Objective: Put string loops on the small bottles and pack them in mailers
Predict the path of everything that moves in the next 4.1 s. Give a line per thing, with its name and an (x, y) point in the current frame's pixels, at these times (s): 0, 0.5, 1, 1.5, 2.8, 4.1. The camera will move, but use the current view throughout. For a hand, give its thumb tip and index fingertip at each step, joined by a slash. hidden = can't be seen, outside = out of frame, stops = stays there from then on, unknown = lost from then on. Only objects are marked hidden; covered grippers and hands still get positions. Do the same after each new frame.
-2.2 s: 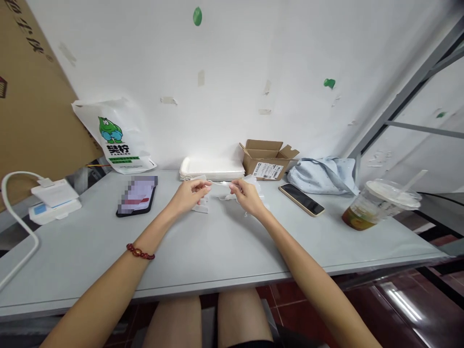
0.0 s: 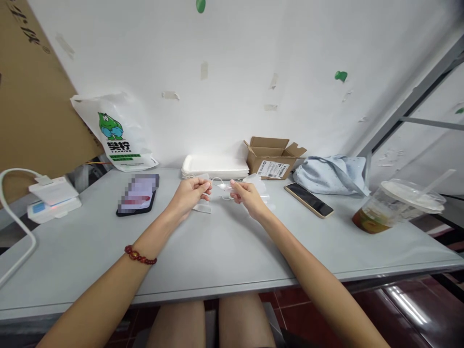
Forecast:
small clear bottle with white cap: (228, 187) (227, 187) (227, 187) (226, 187) (207, 182) hidden
left hand: (213, 183)/(213, 186) (216, 184)/(214, 187) (216, 185)/(214, 187) (214, 185)/(214, 187) (199, 183)/(197, 185) (217, 187)/(215, 193)
right hand: (230, 179)/(238, 194) (230, 180)/(238, 195) (230, 179)/(238, 194) (229, 180)/(236, 195) (231, 190)/(229, 186) (233, 187)/(226, 190)

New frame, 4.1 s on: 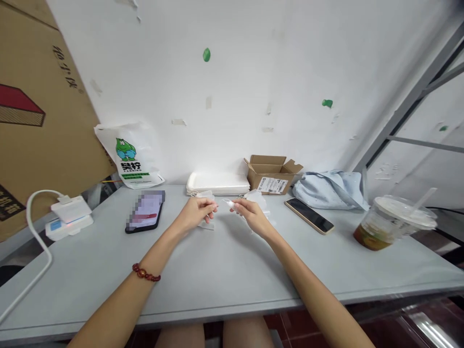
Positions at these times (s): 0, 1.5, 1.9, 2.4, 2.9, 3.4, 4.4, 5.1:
small clear bottle with white cap: (235, 205) (233, 212) (231, 213) (231, 213) (207, 209) (206, 211) hidden hidden
small clear bottle with white cap: hidden hidden hidden hidden hidden hidden (252, 211) (236, 215)
left hand: (221, 204)/(219, 208) (225, 212)/(221, 217) (223, 213)/(221, 220) (222, 210)/(216, 219) (199, 206)/(194, 211) (203, 198)/(201, 205) (211, 231)/(211, 229) (221, 208)/(221, 203)
right hand: (235, 203)/(229, 206) (231, 210)/(226, 216) (231, 212)/(226, 218) (231, 210)/(225, 215) (257, 205)/(255, 207) (260, 212)/(261, 210) (247, 214)/(246, 211) (233, 218)/(233, 218)

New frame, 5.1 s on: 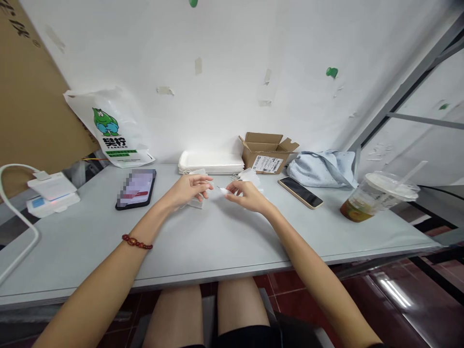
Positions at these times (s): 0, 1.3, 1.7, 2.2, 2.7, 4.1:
small clear bottle with white cap: (229, 192) (228, 187) (227, 186) (227, 188) (224, 187) (199, 176)
left hand: (214, 186)/(214, 181) (214, 185)/(213, 187) (216, 187)/(215, 188) (217, 187)/(215, 188) (217, 184)/(216, 187) (184, 176)/(186, 174)
right hand: (226, 196)/(226, 196) (228, 183)/(225, 193) (227, 184)/(224, 193) (227, 186)/(223, 191) (226, 185)/(221, 189) (260, 191)/(257, 189)

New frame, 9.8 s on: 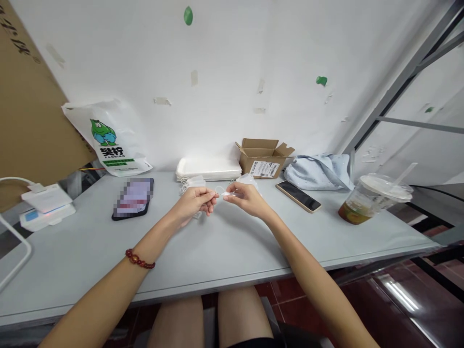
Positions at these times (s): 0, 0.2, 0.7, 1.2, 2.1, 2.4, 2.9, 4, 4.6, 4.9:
small clear bottle with white cap: (229, 195) (229, 195) (229, 197) (227, 200) (199, 198) (198, 203) (199, 203) hidden hidden hidden
small clear bottle with white cap: hidden hidden hidden hidden (251, 196) (250, 198) (242, 192) (227, 190) stops
left hand: (219, 195)/(215, 203) (219, 194)/(215, 203) (219, 195)/(216, 203) (221, 198)/(216, 208) (187, 193)/(182, 200) (187, 199)/(183, 204) (195, 217)/(187, 223) (210, 191)/(210, 186) (213, 190)/(213, 193) (213, 189)/(215, 192)
right hand: (223, 197)/(227, 195) (223, 197)/(227, 196) (223, 197)/(226, 197) (220, 201)/(225, 200) (256, 197)/(252, 194) (255, 203)/(252, 198) (242, 197)/(243, 197) (229, 189)/(225, 194) (231, 182)/(234, 196) (228, 183)/(230, 196)

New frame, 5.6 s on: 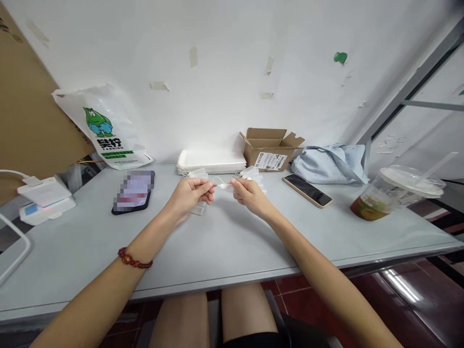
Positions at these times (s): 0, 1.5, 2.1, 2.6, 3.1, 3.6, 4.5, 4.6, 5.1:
small clear bottle with white cap: (227, 187) (197, 171) (198, 169) hidden hidden hidden hidden hidden hidden
small clear bottle with white cap: hidden (254, 189) (254, 189) (231, 188) (231, 186) (232, 186) (229, 193) (230, 193) (198, 171)
left hand: (216, 184)/(216, 189) (181, 170)/(182, 170) (180, 170)/(183, 168) (218, 188)/(219, 178) (218, 190)/(219, 195) (219, 187)/(219, 192) (218, 194)/(218, 201) (218, 194)/(219, 202) (183, 173)/(186, 175)
right hand: (229, 179)/(235, 192) (258, 178)/(251, 173) (256, 192)/(253, 188) (232, 184)/(229, 191) (234, 176)/(233, 188) (234, 176)/(234, 189) (230, 183)/(230, 194) (230, 183)/(230, 194) (251, 181)/(248, 177)

